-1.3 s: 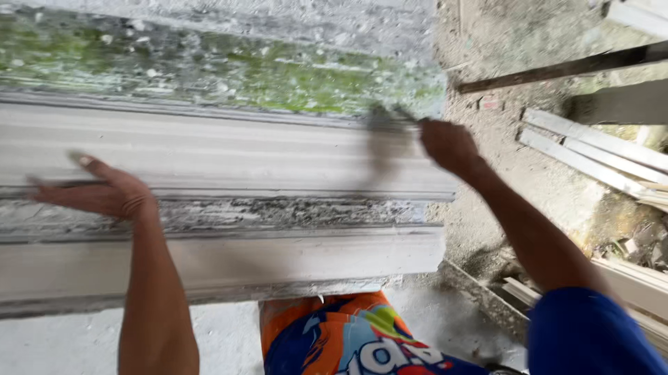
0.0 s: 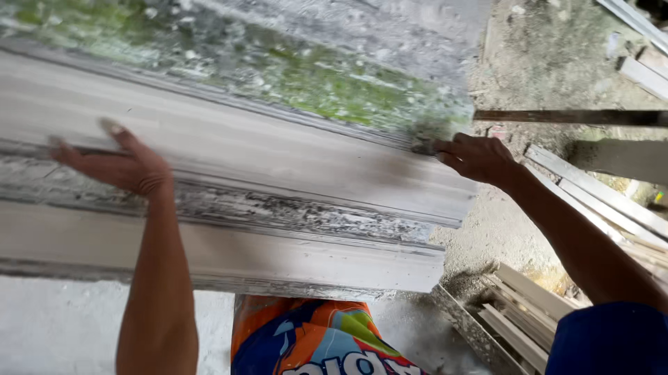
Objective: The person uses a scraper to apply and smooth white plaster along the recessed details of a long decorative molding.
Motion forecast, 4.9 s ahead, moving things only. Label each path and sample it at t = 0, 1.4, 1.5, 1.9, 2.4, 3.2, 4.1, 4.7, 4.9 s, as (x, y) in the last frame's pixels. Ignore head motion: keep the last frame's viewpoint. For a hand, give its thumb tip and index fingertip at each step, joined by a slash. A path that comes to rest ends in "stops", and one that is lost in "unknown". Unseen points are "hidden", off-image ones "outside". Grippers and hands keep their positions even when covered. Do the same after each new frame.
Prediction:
metal scraper: (428, 148) outside outside outside outside outside hidden hidden hidden
left hand: (107, 135)/(54, 150) outside outside outside outside outside unknown
right hand: (443, 165)/(435, 155) outside outside outside outside outside unknown

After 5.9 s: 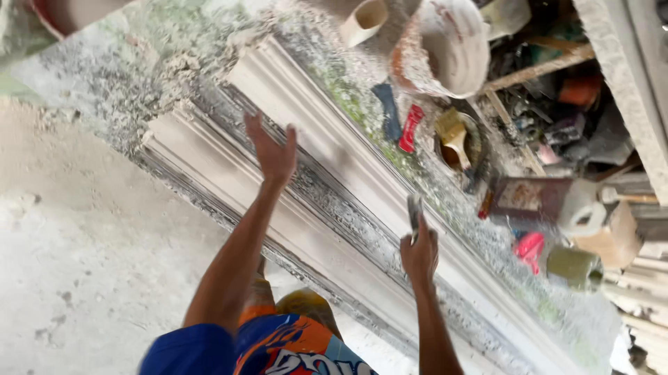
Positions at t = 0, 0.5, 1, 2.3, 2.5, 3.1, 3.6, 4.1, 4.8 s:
metal scraper: (415, 214) (316, 317) (124, 205) (88, 32) (54, 16) (56, 54) (141, 190) (210, 199) (150, 158)
left hand: (291, 127)/(257, 113) (124, 322)/(122, 306) (18, 278)/outside outside outside outside outside outside (27, 309)/(17, 312)
right hand: (409, 240)/(423, 218) (311, 341)/(328, 324) (147, 240)/(142, 219) (86, 53)/(102, 48) (53, 44)/(74, 55) (65, 110)/(78, 89) (128, 217)/(145, 203) (208, 218)/(216, 211) (160, 175)/(167, 168)

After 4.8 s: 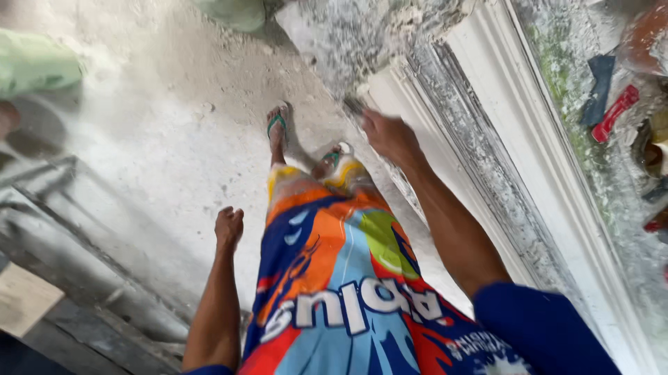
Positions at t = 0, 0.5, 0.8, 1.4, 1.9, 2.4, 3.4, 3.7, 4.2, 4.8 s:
metal scraper: (357, 108) (362, 124) (360, 103) (393, 136) (372, 107) (371, 101) (355, 20) (329, 7) (250, 32) (374, 120)
left hand: (240, 206)/(230, 205) (238, 212)/(229, 211) (244, 213)/(233, 212) (235, 205)/(224, 204) (234, 203)/(220, 200) (228, 200)/(212, 195) (132, 31)/(124, 33) outside outside outside
right hand: (366, 128)/(365, 118) (375, 144)/(374, 135) (369, 132)/(370, 128) (392, 153)/(394, 165) (374, 134)/(370, 142) (367, 124)/(362, 138) (343, 26)/(350, 32) (322, 42)/(328, 28) (245, 41)/(255, 50) (369, 113)/(364, 121)

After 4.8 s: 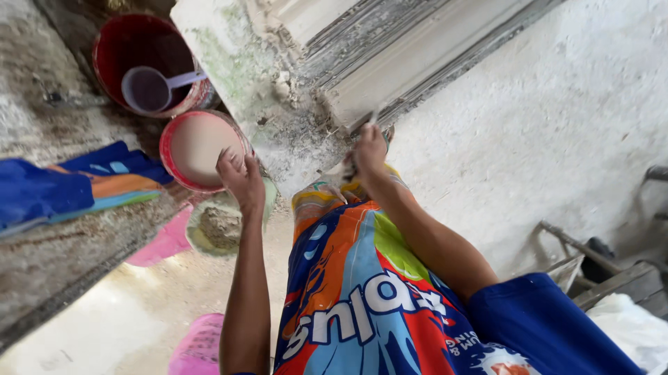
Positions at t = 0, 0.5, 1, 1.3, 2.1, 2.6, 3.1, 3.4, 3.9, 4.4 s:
metal scraper: (372, 122) (516, 38) (422, 82) outside outside outside outside outside outside outside
left hand: (250, 162)/(233, 156) (288, 146)/(279, 138) (338, 79)/(332, 66) (380, 63)/(373, 51) outside outside outside outside outside outside
right hand: (367, 129)/(370, 129) (519, 31)/(511, 28) (418, 80)/(409, 89) outside outside outside outside outside outside unknown

